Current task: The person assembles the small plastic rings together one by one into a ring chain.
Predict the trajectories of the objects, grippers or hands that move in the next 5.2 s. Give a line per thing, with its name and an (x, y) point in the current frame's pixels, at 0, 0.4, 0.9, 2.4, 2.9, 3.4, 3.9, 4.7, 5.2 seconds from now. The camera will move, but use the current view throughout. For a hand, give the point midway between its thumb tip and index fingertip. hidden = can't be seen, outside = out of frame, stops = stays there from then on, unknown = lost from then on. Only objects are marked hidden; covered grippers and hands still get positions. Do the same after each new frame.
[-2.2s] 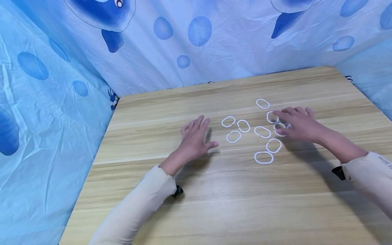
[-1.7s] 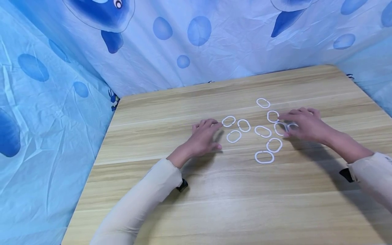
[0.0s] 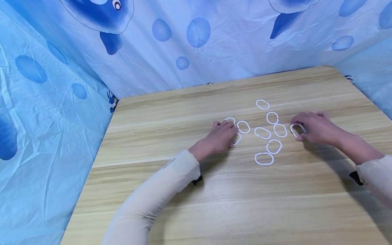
white oval plastic ring: (234, 139) (234, 139) (235, 140) (233, 136) (232, 132) (230, 129) (235, 128) (233, 125) (233, 123)
white oval plastic ring: (298, 130) (298, 131) (298, 131) (288, 127) (268, 122) (257, 124) (245, 128) (240, 126) (240, 125)
left hand: (232, 141) (235, 139) (234, 141) (234, 137) (231, 136) (229, 130) (228, 125) (228, 120) (228, 118)
right hand: (293, 131) (293, 132) (293, 132) (283, 127) (263, 122) (252, 123) (239, 129) (236, 125) (236, 124)

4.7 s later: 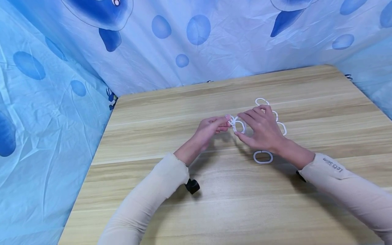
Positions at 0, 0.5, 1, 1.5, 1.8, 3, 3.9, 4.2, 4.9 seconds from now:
white oval plastic ring: (233, 123) (233, 122) (232, 122) (236, 125) (236, 128) (230, 133) (226, 134) stops
white oval plastic ring: (239, 125) (240, 123) (239, 123) (238, 122) (238, 121) (231, 120) (227, 121) stops
left hand: (227, 119) (228, 117) (227, 118) (231, 121) (228, 120) (227, 123) (219, 120) stops
right hand: (235, 124) (235, 123) (235, 123) (233, 121) (233, 121) (232, 121) (267, 110) (267, 106) (259, 102)

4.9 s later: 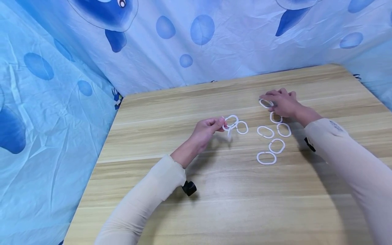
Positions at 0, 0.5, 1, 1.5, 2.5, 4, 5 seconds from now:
white oval plastic ring: (266, 103) (266, 104) (268, 104) (268, 104) (243, 101) (228, 113) (227, 118)
right hand: (263, 102) (263, 102) (264, 103) (263, 102) (240, 100) (224, 113) (221, 118)

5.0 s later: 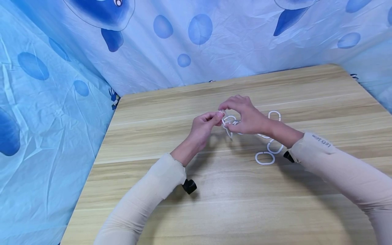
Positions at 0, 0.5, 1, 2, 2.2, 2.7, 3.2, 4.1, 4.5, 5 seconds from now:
white oval plastic ring: (274, 116) (274, 116) (274, 116) (274, 117) (275, 117) (274, 117) (275, 116) (266, 109) (260, 106) (251, 105)
right hand: (219, 118) (236, 105) (256, 103) (270, 114) (269, 116) (269, 117) (270, 117) (263, 106) (257, 104) (249, 101)

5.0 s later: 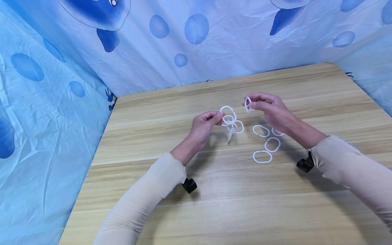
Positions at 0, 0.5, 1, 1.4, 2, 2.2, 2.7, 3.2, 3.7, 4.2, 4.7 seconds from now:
white oval plastic ring: (230, 135) (231, 135) (231, 136) (231, 135) (222, 127) (221, 130) (223, 131) stops
white oval plastic ring: (230, 124) (231, 125) (232, 126) (232, 126) (229, 125) (229, 129) (229, 129) (229, 131) stops
white oval plastic ring: (227, 114) (229, 115) (229, 115) (229, 115) (228, 117) (227, 119) (227, 122) stops
white oval plastic ring: (248, 104) (238, 106) (237, 106) (234, 109) (232, 110) (231, 110) (228, 111) (226, 116) (227, 113) (223, 112) (223, 112)
right hand: (246, 100) (236, 102) (235, 103) (232, 106) (230, 106) (229, 106) (225, 112) (229, 113) (261, 104) (270, 115) (274, 125)

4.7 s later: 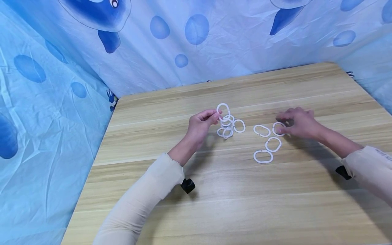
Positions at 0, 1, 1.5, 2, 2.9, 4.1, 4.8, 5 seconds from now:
white oval plastic ring: (223, 112) (224, 112) (223, 112) (223, 112) (225, 113) (230, 117) (231, 121) (230, 121)
white oval plastic ring: (279, 129) (278, 128) (278, 128) (278, 126) (262, 116) (239, 120) (236, 119) (235, 119)
right hand: (274, 125) (273, 128) (273, 130) (273, 126) (257, 116) (234, 118) stops

